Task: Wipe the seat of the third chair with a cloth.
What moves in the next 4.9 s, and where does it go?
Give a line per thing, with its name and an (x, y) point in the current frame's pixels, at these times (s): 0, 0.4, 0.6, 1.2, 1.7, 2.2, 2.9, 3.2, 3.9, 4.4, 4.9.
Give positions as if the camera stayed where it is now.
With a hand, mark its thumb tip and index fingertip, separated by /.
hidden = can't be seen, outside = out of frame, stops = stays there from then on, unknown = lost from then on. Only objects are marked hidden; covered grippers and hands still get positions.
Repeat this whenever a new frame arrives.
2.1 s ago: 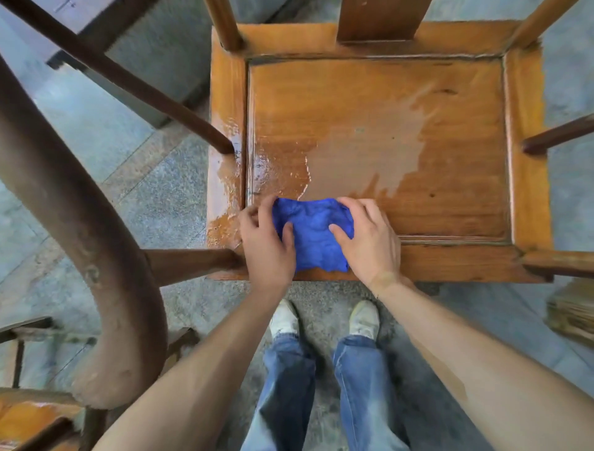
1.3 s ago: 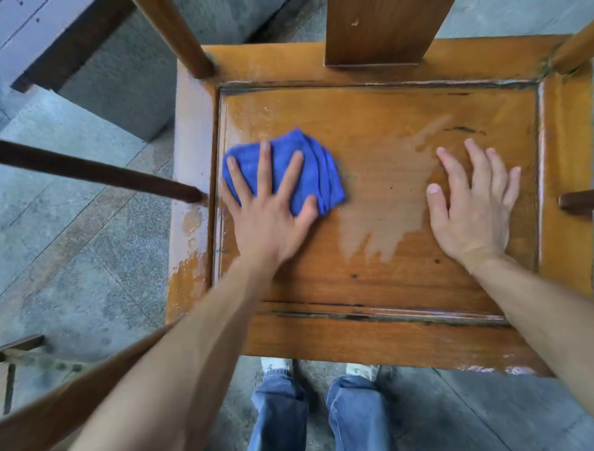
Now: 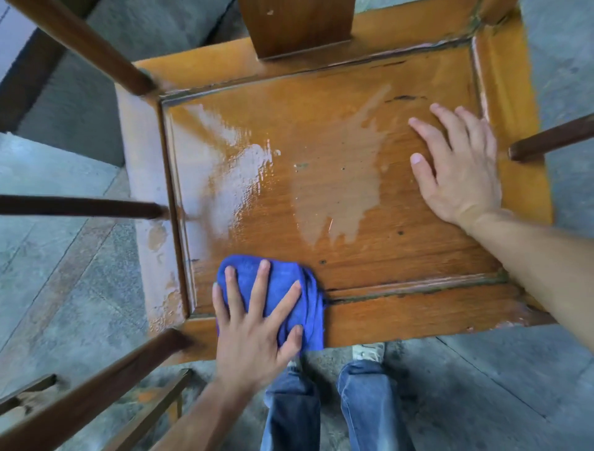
blue cloth: (273, 298) (374, 80) (382, 70) (275, 297) (384, 142) (434, 15) (269, 304) (234, 128) (232, 123) (281, 270) (436, 19)
left hand: (298, 321)/(293, 280) (389, 106)/(390, 62) (403, 91)/(395, 48) (297, 316)/(290, 277) (409, 152)/(412, 112) (444, 37)/outside (300, 320)/(283, 278) (267, 135)/(246, 100) (255, 163)/(254, 130) (309, 303)/(310, 264) (457, 46)/(463, 1)
right hand: (420, 156)/(419, 122) (422, 155)/(440, 104) (422, 153)/(443, 101) (426, 150)/(442, 105) (426, 143)/(461, 95) (425, 147)/(466, 92) (392, 147)/(413, 108) (392, 145)/(413, 106) (391, 146)/(411, 108) (410, 128)/(434, 88) (413, 123)/(446, 81)

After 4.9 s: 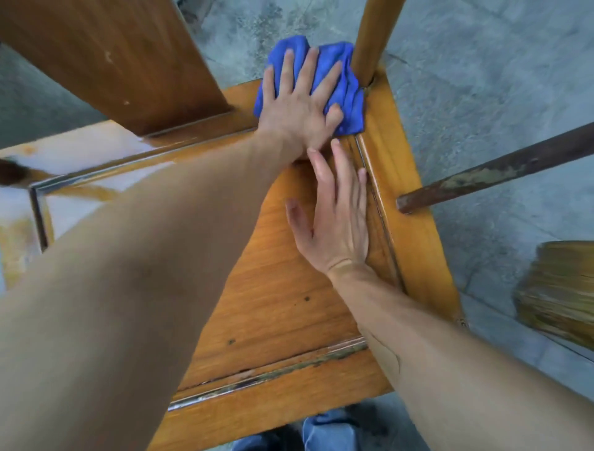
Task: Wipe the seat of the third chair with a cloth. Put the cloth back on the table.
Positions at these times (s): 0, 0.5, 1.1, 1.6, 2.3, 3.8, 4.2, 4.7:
blue cloth: (311, 86) (241, 145) (77, 259) (204, 375) (221, 383) hidden hidden hidden
left hand: (334, 109)/(333, 68) (244, 177)/(253, 146) (113, 279)/(90, 251) (261, 396)/(227, 347) (177, 387)/(171, 376) unknown
right hand: (295, 192)/(321, 149) (295, 194)/(326, 148) (292, 200)/(305, 164) (251, 344)/(252, 306) (246, 360)/(243, 334) unknown

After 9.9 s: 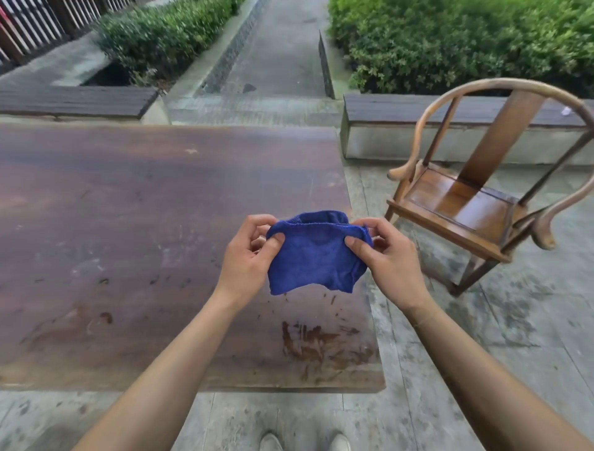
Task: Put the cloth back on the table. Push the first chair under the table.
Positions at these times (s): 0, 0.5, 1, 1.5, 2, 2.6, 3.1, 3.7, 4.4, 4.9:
blue cloth: (316, 253) (321, 339) (316, 334) stops
left hand: (279, 235)/(282, 230) (295, 323)/(296, 317) (293, 315)/(292, 308) (290, 301)/(289, 290) (310, 236)/(306, 201) (321, 230)/(307, 159) (393, 224)/(380, 147) outside outside outside
right hand: (348, 240)/(350, 230) (344, 330)/(344, 323) (334, 320)/(337, 313) (338, 304)/(344, 289) (384, 235)/(391, 203) (446, 222)/(454, 173) (569, 236)/(583, 181) outside outside outside

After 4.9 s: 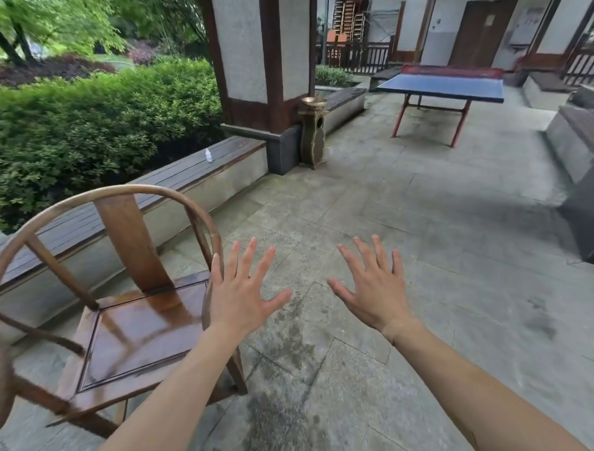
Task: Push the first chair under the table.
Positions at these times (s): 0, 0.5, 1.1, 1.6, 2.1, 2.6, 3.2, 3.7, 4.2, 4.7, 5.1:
wooden round-back armchair: (139, 330) (139, 330) (139, 330) (139, 330) (139, 330) (139, 330) (139, 330) (139, 330) (139, 330) (139, 330) (152, 322)
left hand: (290, 286)/(271, 244) (320, 201)/(302, 180) (282, 163)/(267, 150) (244, 144)/(230, 136) (218, 127)/(202, 121) (172, 136)/(153, 135) (103, 153)/(81, 153) (96, 164)/(85, 166) (133, 164)/(135, 167) (157, 208)/(161, 213) (187, 275)/(192, 281)
right hand: (332, 275)/(343, 243) (344, 193)/(346, 174) (297, 154)/(296, 144) (259, 138)/(258, 133) (232, 118)/(227, 115) (180, 127)/(172, 125) (102, 145)/(86, 147) (81, 160)/(65, 170) (104, 164)/(94, 175) (123, 211)/(111, 219) (140, 281)/(129, 288)

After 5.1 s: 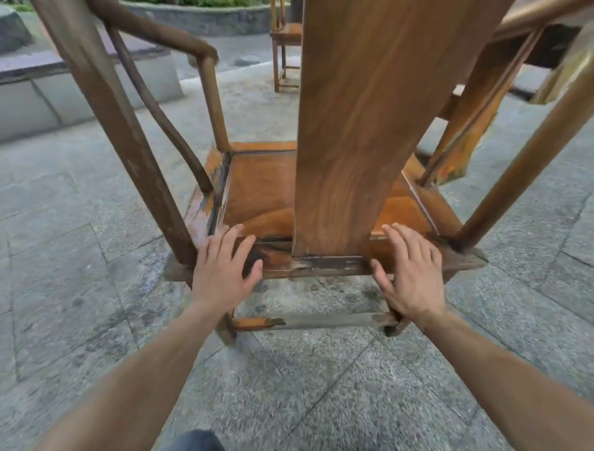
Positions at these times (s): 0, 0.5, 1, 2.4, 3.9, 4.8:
wooden round-back armchair: (325, 195) (327, 202) (320, 185) (272, 131) (157, 2) (157, 2)
left hand: (256, 261)/(248, 244) (256, 254)/(247, 235) (261, 233)/(261, 217) (230, 158)/(235, 150) (166, 66)/(185, 57) unknown
right hand: (375, 263)/(387, 230) (378, 251)/(385, 225) (377, 238)/(385, 212) (299, 184)/(317, 169) (207, 84)/(241, 72) unknown

